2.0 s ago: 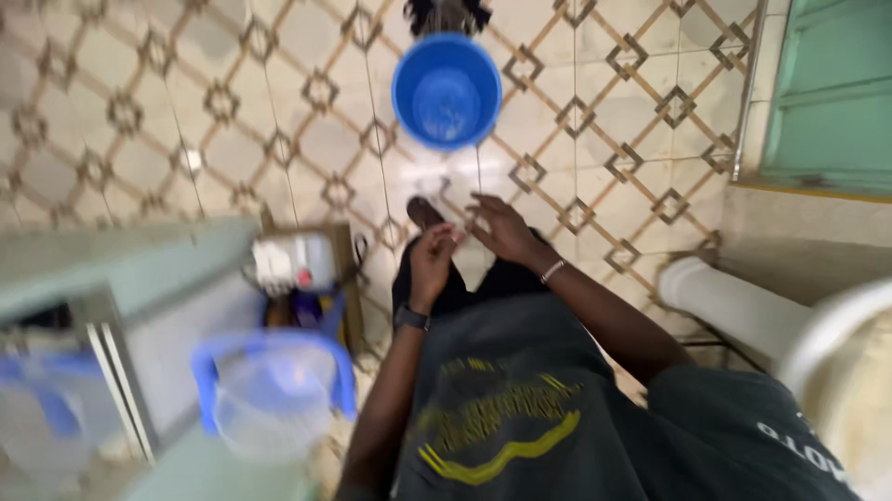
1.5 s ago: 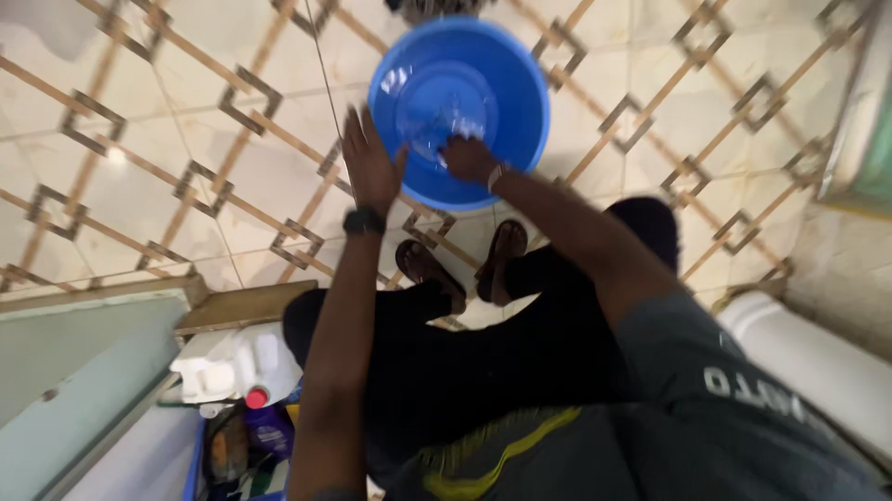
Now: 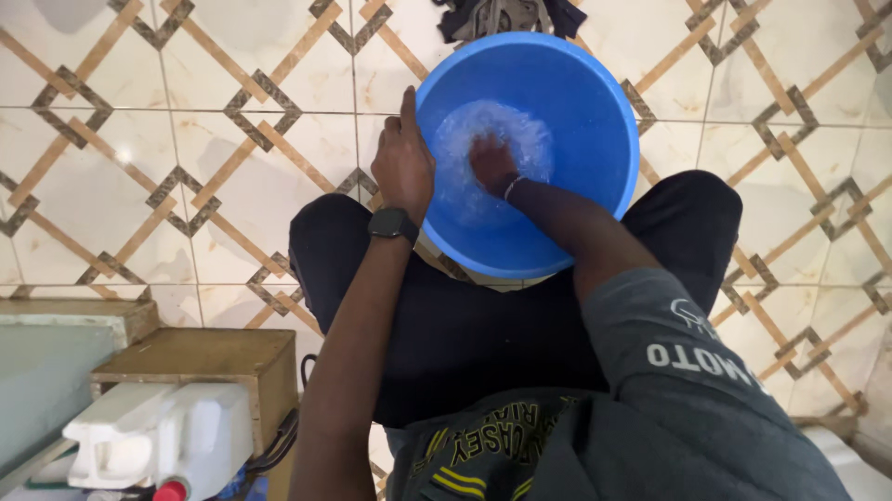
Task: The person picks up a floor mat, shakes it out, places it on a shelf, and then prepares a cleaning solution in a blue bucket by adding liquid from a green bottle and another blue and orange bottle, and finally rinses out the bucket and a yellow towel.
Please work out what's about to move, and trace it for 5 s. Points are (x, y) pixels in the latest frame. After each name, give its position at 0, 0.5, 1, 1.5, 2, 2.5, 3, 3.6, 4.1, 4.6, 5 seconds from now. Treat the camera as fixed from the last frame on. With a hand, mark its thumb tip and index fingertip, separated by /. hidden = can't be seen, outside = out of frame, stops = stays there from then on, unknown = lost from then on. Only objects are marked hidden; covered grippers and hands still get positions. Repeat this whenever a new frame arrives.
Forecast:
blue plastic bucket: (524, 156) (524, 158) (524, 154) (524, 153) (523, 150) (522, 153) (519, 170) outside outside outside outside
left hand: (415, 133)/(406, 88) (412, 143)/(405, 92) (414, 132)/(408, 87) (414, 129)/(405, 87) (415, 129)/(405, 91) (418, 121)/(404, 103) (440, 219)/(438, 206) outside outside outside outside
right hand: (477, 173)/(474, 146) (468, 187)/(466, 182) (442, 188)/(443, 188) (467, 169)/(467, 164) (469, 151)/(467, 144) (477, 158)/(470, 137) (496, 188)/(483, 169) (490, 423)/(474, 396) outside outside outside

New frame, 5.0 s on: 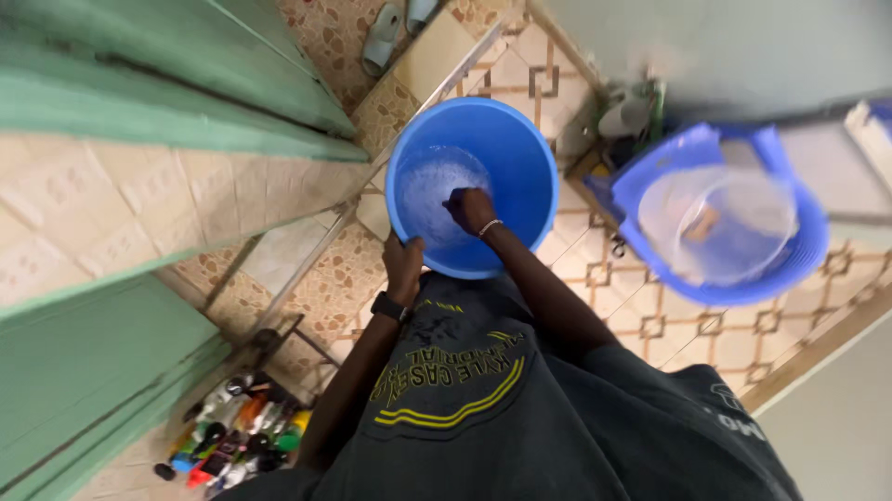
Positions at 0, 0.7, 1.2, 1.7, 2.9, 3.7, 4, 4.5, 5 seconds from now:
blue plastic bucket: (471, 188) outside outside outside outside outside outside outside hidden
left hand: (420, 238)/(417, 221) outside outside outside outside outside (557, 20)/(553, 17) (615, 71)/(627, 76) (621, 204)/(636, 218)
right hand: (447, 209)/(451, 202) outside outside outside outside outside (524, 23)/(546, 12) (575, 90)/(581, 87) (592, 199)/(601, 240)

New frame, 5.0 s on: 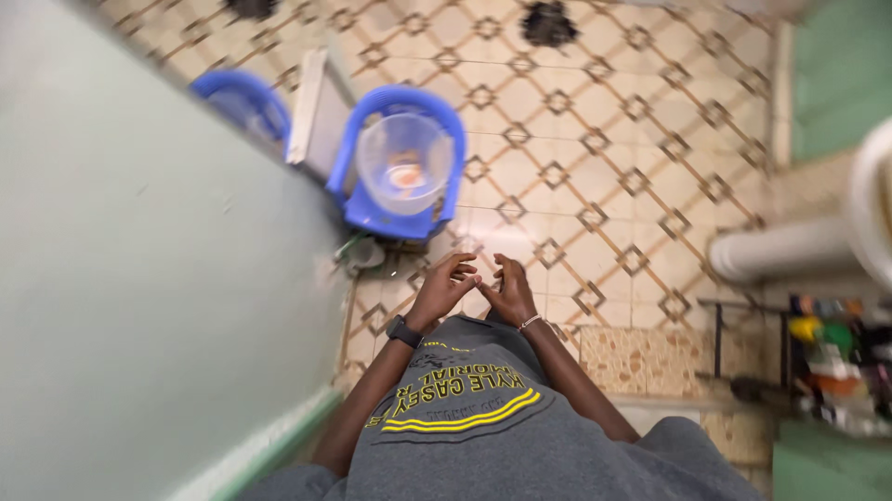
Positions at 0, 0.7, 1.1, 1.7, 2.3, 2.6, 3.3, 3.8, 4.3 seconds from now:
left hand: (479, 278)/(476, 255) (686, 148)/(687, 144) (770, 66)/(769, 71) outside outside outside outside outside outside
right hand: (478, 283)/(497, 254) (667, 168)/(684, 151) (732, 105)/(750, 97) outside outside outside outside outside outside

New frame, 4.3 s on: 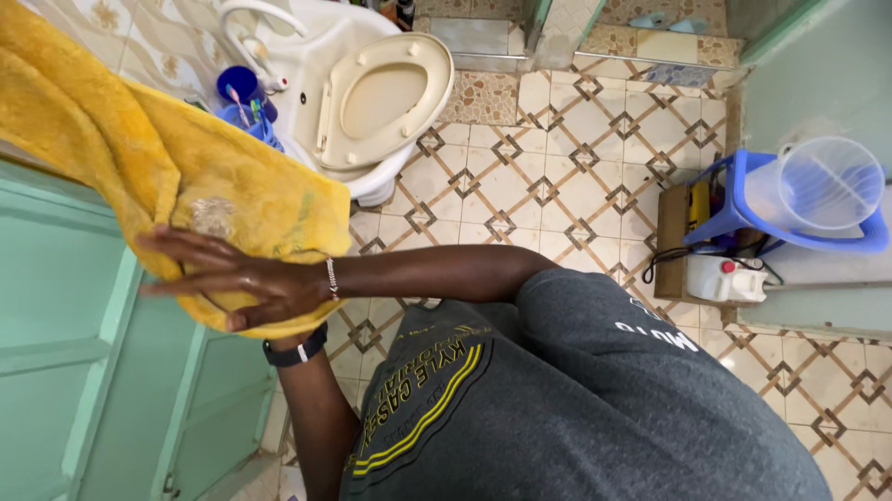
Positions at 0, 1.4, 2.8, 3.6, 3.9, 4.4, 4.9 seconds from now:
yellow towel: (167, 174) (138, 191) (195, 165) hidden hidden hidden hidden
left hand: (248, 265)/(256, 231) (249, 246)/(217, 244) (520, 213)/(504, 224) (651, 133)/(651, 137) (669, 103)/(666, 110) (661, 107)/(659, 114) (742, 119)/(736, 128)
right hand: (231, 320)/(164, 272) (241, 253)/(229, 241) (487, 226)/(495, 209) (601, 165)/(603, 169) (635, 118)/(645, 124) (645, 103)/(654, 113) (733, 107)/(758, 115)

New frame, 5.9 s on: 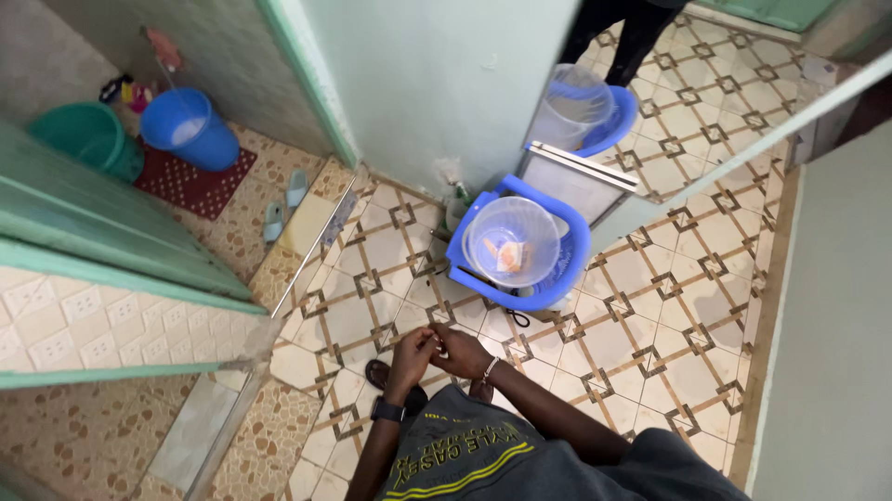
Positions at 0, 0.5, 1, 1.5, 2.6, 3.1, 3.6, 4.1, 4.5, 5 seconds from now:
left hand: (435, 336)/(437, 333) (348, 303)/(348, 303) (283, 280)/(282, 275) (210, 161)/(192, 152) (144, 88)/(148, 90) (132, 93)/(131, 95) (106, 71)/(116, 75) (64, 49)/(83, 51) (20, 25)/(53, 24) (64, 40)/(80, 44)
right hand: (429, 356)/(428, 328) (343, 322)/(340, 296) (284, 293)/(282, 280) (230, 166)/(216, 137) (173, 118)/(177, 111) (139, 98)/(146, 93) (125, 80)/(133, 86) (102, 41)/(108, 47) (90, 17)/(100, 26) (109, 37)/(110, 41)

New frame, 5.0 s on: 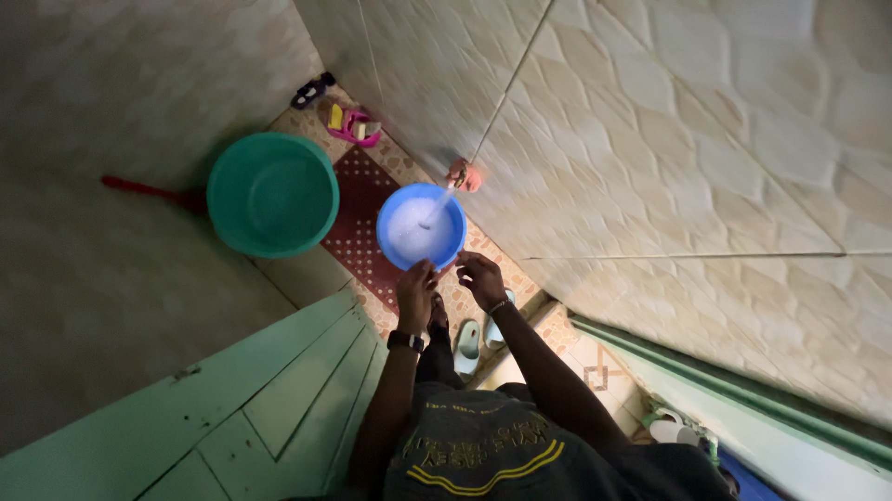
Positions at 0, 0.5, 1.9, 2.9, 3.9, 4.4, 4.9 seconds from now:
brass tap handle: (461, 175) (461, 175) (461, 175) (494, 166) (494, 167) (504, 180) (512, 191)
left hand: (423, 265)/(432, 262) (436, 252)/(435, 247) (426, 274)/(430, 278) (432, 252)/(434, 249) (434, 237)/(438, 235) (445, 252)/(444, 249) (446, 257)/(444, 255)
right hand: (468, 259)/(461, 253) (460, 246)/(456, 245) (467, 300)/(459, 301) (488, 171)/(490, 167) (490, 167)/(489, 164) (505, 158)/(485, 163) (481, 233)/(460, 236)

